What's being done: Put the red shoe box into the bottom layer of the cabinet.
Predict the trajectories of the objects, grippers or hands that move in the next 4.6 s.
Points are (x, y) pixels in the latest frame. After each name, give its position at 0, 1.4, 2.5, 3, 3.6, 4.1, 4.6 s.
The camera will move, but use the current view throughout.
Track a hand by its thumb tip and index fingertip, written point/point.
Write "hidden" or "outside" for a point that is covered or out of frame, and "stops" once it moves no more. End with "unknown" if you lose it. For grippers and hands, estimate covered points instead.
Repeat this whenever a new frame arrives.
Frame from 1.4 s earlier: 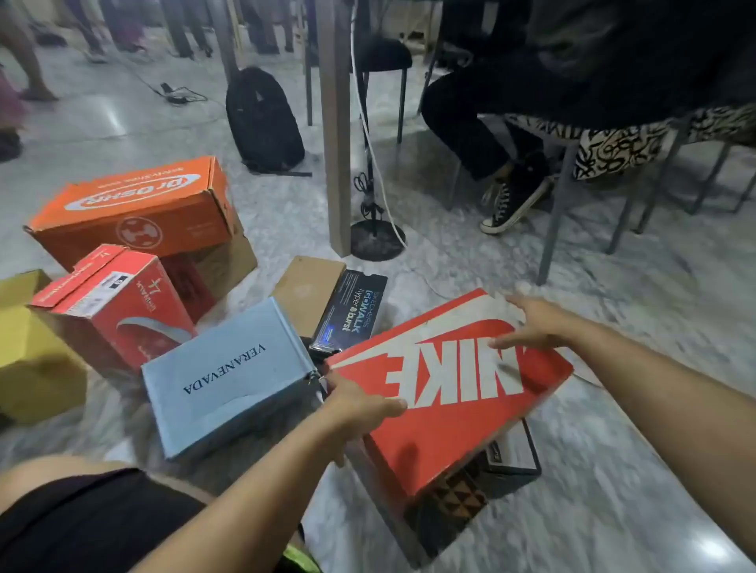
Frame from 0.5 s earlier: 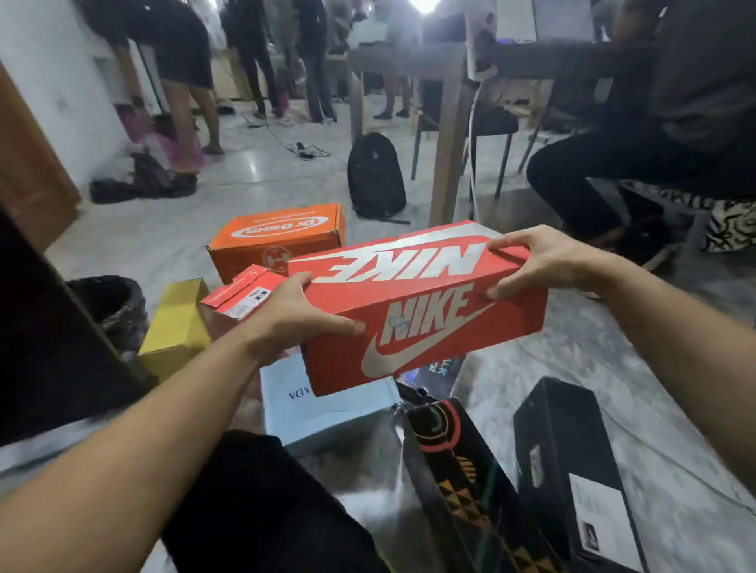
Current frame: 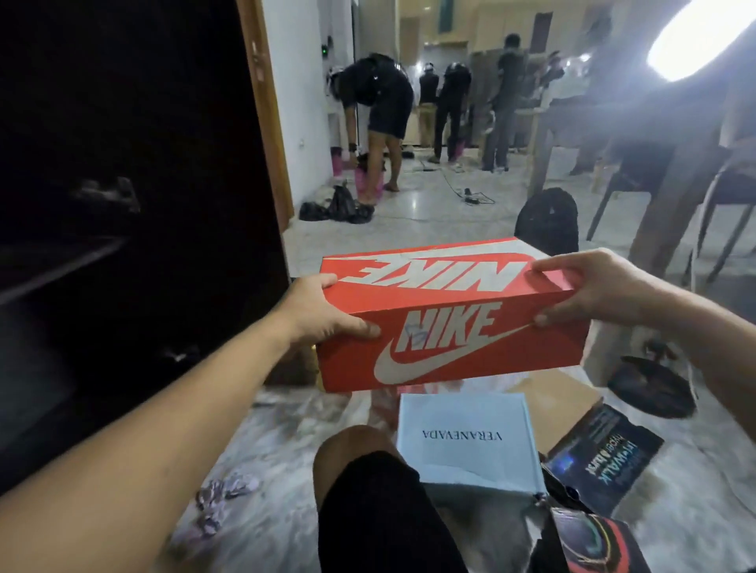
red Nike shoe box: (451, 313) (133, 386) (75, 416) (61, 411) (50, 410) (65, 404) (65, 404)
left hand: (382, 332)/(338, 275) (100, 435)/(43, 420) (67, 450)/(8, 461) (40, 444)/outside (47, 440)/outside (173, 393)/(152, 395) (355, 348)/(338, 327)
right hand: (536, 323)/(529, 269) (185, 374)/(192, 341) (119, 397)/(118, 394) (111, 411)/(88, 386) (117, 411)/(86, 379) (194, 357)/(192, 347) (392, 350)/(382, 317)

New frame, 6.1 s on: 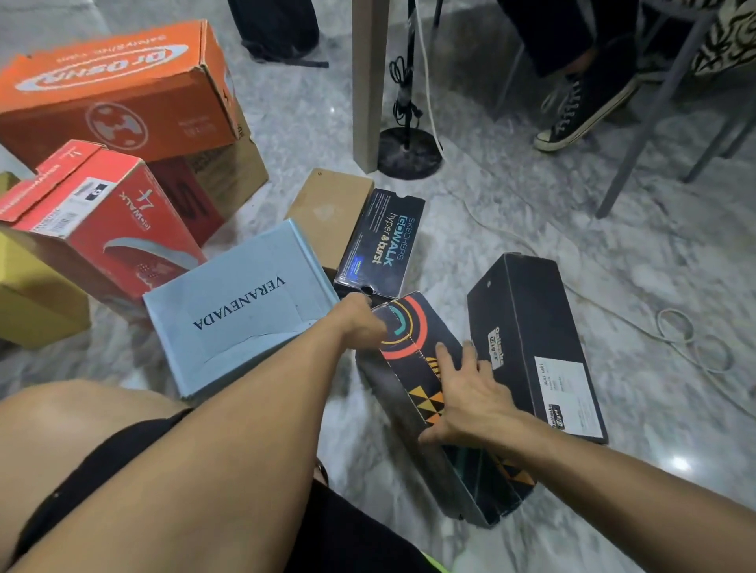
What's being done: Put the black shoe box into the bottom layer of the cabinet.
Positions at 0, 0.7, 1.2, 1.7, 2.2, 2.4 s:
black patterned Foamies shoe box: (435, 408) (433, 383) (440, 388) (451, 349) (445, 261) (420, 230)
left hand: (375, 333)/(382, 326) (375, 327)/(379, 315) (375, 345)/(378, 327) (367, 263)/(368, 248) (346, 248)/(358, 185) (333, 224)/(303, 167)
right hand: (417, 446)/(439, 342) (431, 415)/(435, 323) (475, 496)/(518, 390) (534, 430)/(541, 337) (565, 236)/(599, 243) (502, 243)/(525, 214)

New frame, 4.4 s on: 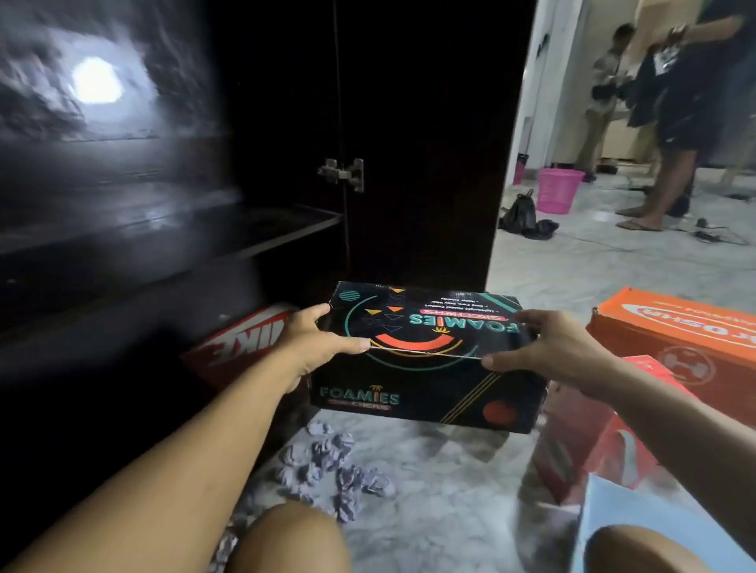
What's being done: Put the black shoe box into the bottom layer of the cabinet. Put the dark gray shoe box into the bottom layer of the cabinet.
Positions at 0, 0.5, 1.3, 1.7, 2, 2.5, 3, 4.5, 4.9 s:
black patterned Foamies shoe box: (425, 357) (325, 353) (264, 331) (256, 316) (250, 313) (247, 309) (258, 313) hidden hidden
left hand: (369, 346)/(330, 305) (283, 381)/(244, 353) (233, 356)/(197, 340) (240, 328)/(206, 328) (222, 343)/(208, 330) (229, 343)/(205, 328) (376, 352)/(358, 338) outside outside
right hand: (488, 367)/(504, 331) (374, 366)/(375, 324) (304, 336)/(303, 309) (302, 313)/(293, 308) (305, 323)/(282, 296) (306, 329)/(290, 293) (418, 325)/(414, 306) unknown

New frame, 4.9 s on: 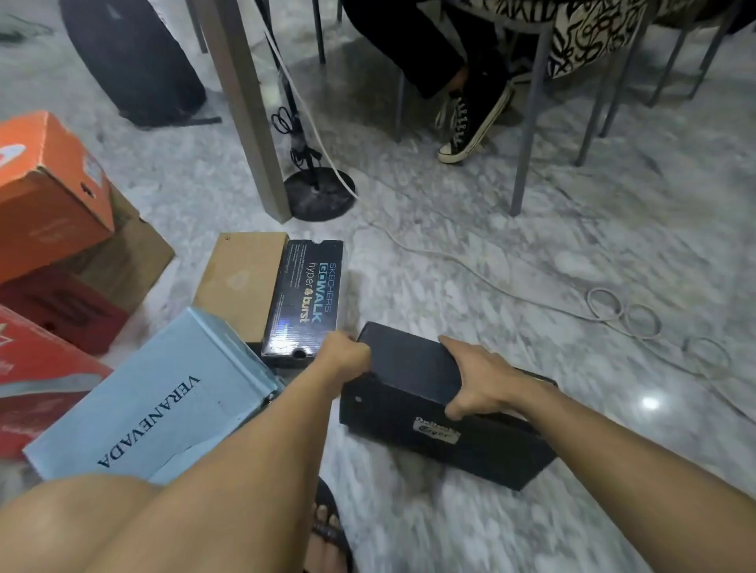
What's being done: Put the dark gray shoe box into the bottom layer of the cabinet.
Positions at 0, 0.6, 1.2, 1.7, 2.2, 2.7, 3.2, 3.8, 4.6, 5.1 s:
dark gray Onitsuka Tiger shoe box: (443, 402) (449, 390) (464, 374) (434, 375) (433, 379) (427, 324) (252, 269) outside hidden hidden
left hand: (363, 360)/(365, 357) (375, 345)/(352, 359) (393, 347)/(371, 353) (341, 314)/(334, 346) (352, 310)/(347, 331) (320, 291)/(330, 280) (125, 277)/(111, 235) outside unknown
right hand: (450, 416)/(444, 340) (442, 389)/(470, 349) (487, 383)/(549, 349) (487, 383)/(520, 372) (512, 327)/(517, 350) (494, 281)/(513, 277) (360, 247)/(385, 207) outside unknown

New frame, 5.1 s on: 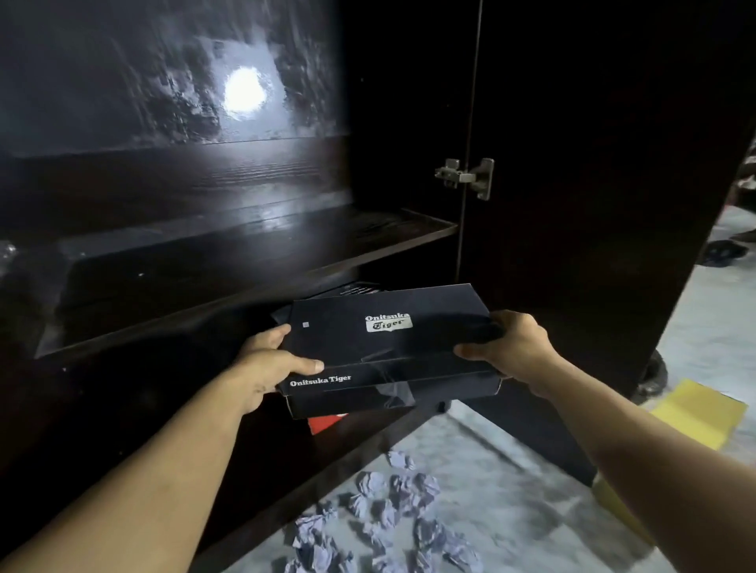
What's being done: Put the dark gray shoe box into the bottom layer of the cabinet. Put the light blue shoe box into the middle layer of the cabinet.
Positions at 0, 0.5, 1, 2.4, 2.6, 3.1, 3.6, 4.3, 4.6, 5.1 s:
dark gray Onitsuka Tiger shoe box: (390, 348) (355, 313) (349, 303) (343, 307) stops
left hand: (324, 368)/(293, 323) (309, 323)/(274, 303) (307, 311)/(280, 290) (651, 455)/(599, 431) outside outside outside outside outside (636, 395)/(584, 297)
right hand: (453, 352)/(477, 323) (408, 298)/(431, 281) (364, 315)/(367, 274) outside outside outside outside unknown

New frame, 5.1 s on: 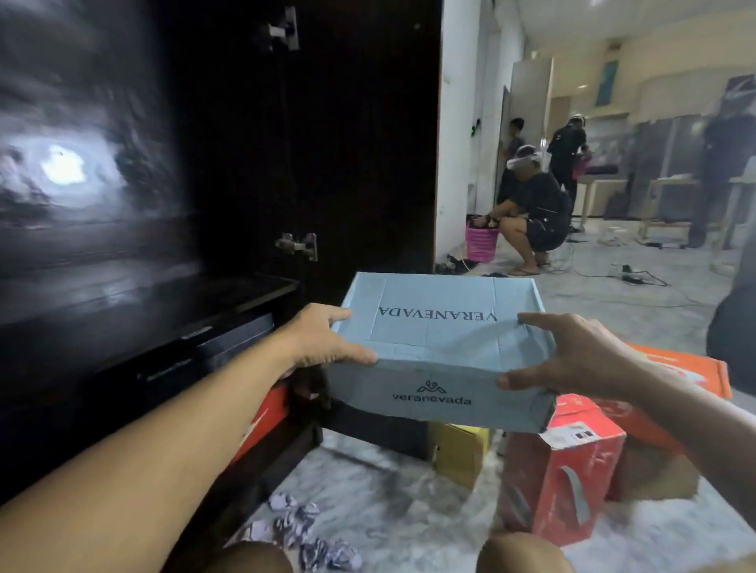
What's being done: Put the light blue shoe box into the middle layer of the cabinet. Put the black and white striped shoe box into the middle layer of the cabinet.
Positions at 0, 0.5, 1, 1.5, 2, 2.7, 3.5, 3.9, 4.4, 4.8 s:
light blue Veranevada shoe box: (439, 348) (289, 293) (254, 283) (214, 269) (226, 264) (225, 258) hidden hidden hidden hidden
left hand: (377, 358)/(360, 316) (235, 305)/(214, 264) (203, 271)/(187, 251) (256, 266)/(197, 247) (223, 270)/(191, 242) (276, 278)/(244, 247) (611, 468)/(586, 442) outside outside outside
right hand: (495, 386)/(512, 317) (325, 320)/(351, 284) (285, 280)/(312, 269) (278, 272)/(263, 255) (284, 271)/(254, 240) (329, 285)/(325, 259) (670, 461)/(673, 443) outside outside outside

